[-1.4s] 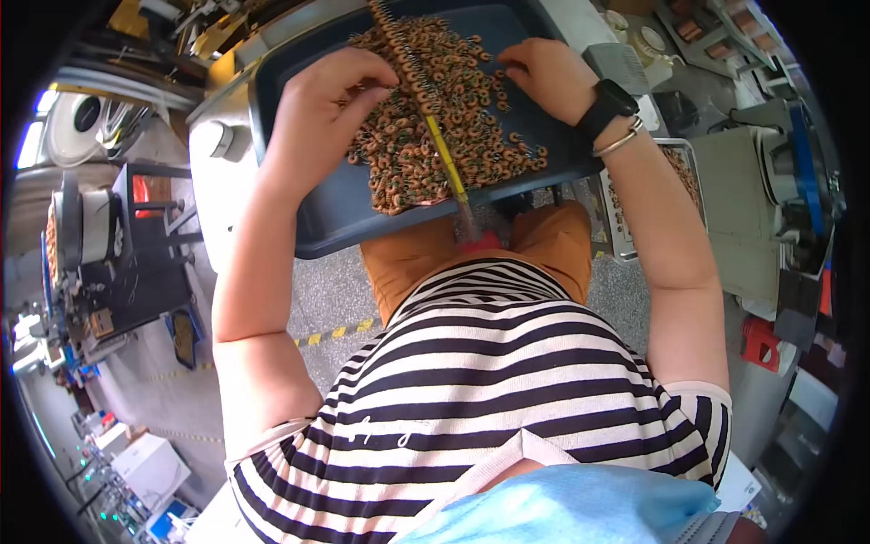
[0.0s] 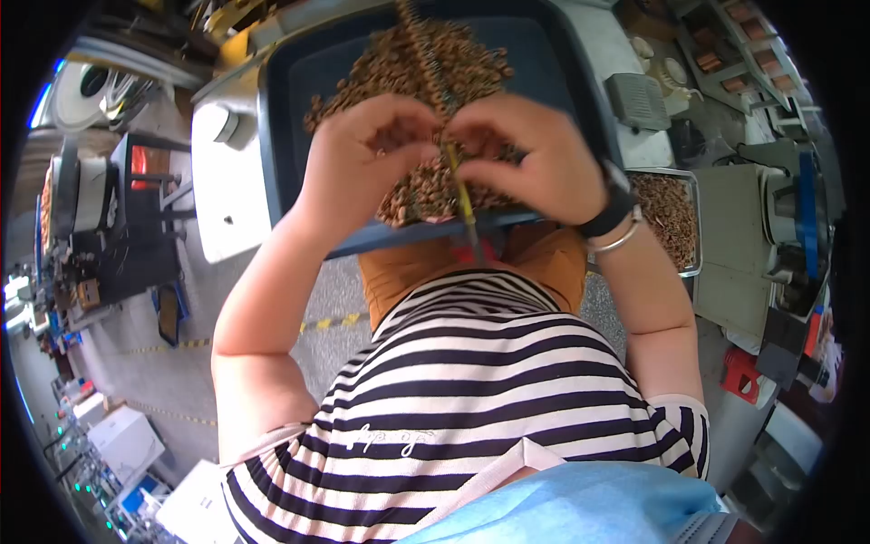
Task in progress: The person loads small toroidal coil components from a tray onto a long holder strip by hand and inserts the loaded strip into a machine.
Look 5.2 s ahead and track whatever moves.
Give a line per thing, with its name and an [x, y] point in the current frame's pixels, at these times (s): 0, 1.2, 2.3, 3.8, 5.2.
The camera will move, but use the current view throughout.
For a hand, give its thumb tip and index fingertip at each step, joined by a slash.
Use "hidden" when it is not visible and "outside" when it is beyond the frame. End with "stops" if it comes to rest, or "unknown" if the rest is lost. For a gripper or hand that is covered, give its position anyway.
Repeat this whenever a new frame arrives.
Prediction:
left hand: [425, 152]/[425, 134] [343, 103]/[364, 51] [331, 88]/[328, 79] [431, 181]/[443, 158] [346, 99]/[363, 68]
right hand: [464, 169]/[461, 131] [535, 114]/[536, 102] [536, 110]/[535, 104] [492, 180]/[491, 154] [523, 120]/[523, 111]

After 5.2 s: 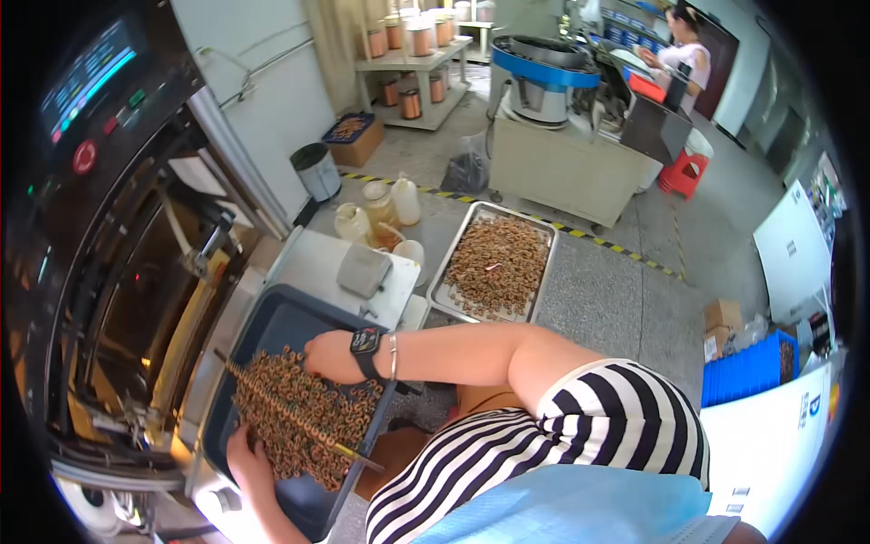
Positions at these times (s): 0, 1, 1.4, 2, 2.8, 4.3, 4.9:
left hand: [256, 446]/[246, 425] [245, 440]/[242, 437] [241, 438]/[238, 432] [303, 476]/[303, 466] [327, 470]/[319, 461] [166, 444]/[167, 437] [154, 435]/[153, 433]
right hand: [327, 374]/[323, 369] [326, 370]/[321, 361] [323, 364]/[325, 359] [336, 414]/[333, 411] [345, 442]/[332, 432] [234, 276]/[232, 270] [229, 280]/[231, 274]

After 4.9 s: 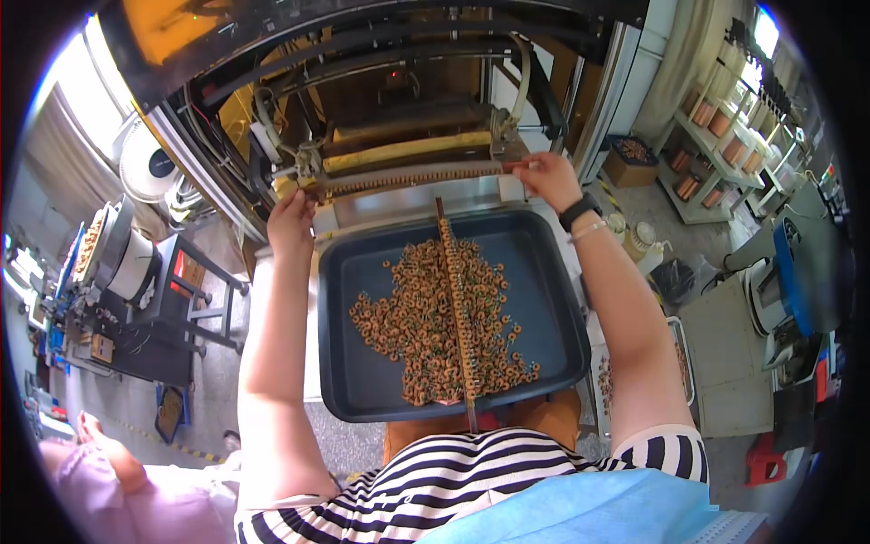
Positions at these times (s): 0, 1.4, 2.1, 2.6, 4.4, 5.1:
long coil holder strip with yellow tape: [458, 310] [442, 317] [504, 322] [468, 282] [404, 183] hidden
long orange coil holder strip with yellow tape: [415, 178] [551, 315] stops
left hand: [299, 191]/[298, 189] [459, 427]/[466, 420] [436, 449]/[448, 438] [339, 378]/[351, 361] [325, 223]/[316, 192] [532, 341]/[551, 337]
right hand: [516, 171]/[520, 169] [575, 414]/[564, 409] [612, 286]/[598, 278] [580, 182]/[561, 173] [609, 235]/[598, 231] [639, 383]/[633, 378]

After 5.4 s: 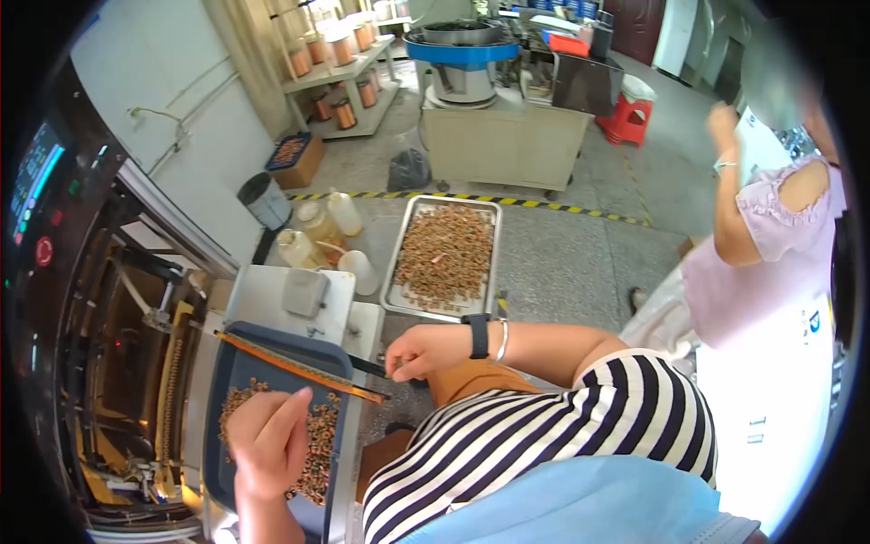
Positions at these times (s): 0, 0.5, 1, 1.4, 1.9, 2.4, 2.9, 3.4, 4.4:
long orange coil holder strip with yellow tape: [296, 370] [296, 370] [296, 370] [292, 368] [309, 361] [323, 388] [393, 359] [443, 309] [421, 310]
left hand: [297, 413]/[307, 394] outside outside [378, 479]/[368, 455] [189, 427]/[150, 384] [231, 455]/[169, 410] [338, 463]/[337, 455] [409, 366]/[428, 370] [396, 363]/[400, 362]
right hand: [397, 378]/[397, 377] [382, 382]/[383, 379] [381, 392]/[388, 391] [365, 404]/[377, 412] [416, 354]/[411, 366] [442, 343]/[430, 357] [440, 253]/[434, 266] [474, 227]/[464, 226] [449, 238]/[446, 242]

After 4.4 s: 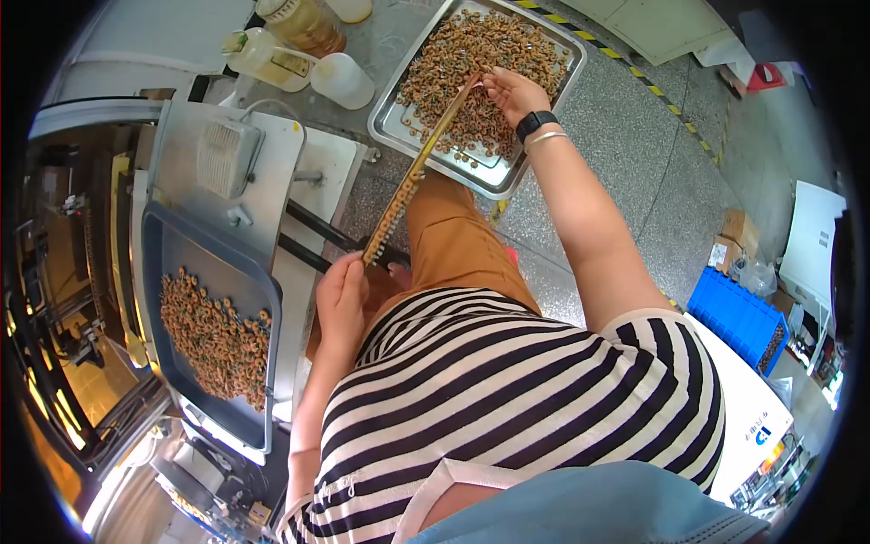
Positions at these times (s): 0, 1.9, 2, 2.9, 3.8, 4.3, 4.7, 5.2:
long orange coil holder strip with yellow tape: [419, 163] [350, 241] [339, 254] [189, 384] [221, 381] stops
left hand: [357, 262]/[365, 254] [333, 358]/[353, 343] [337, 368]/[354, 351] [304, 412]/[308, 400] [287, 486]/[282, 478] unknown
right hand: [497, 65]/[491, 68] outside outside [515, 418]/[481, 381] unknown

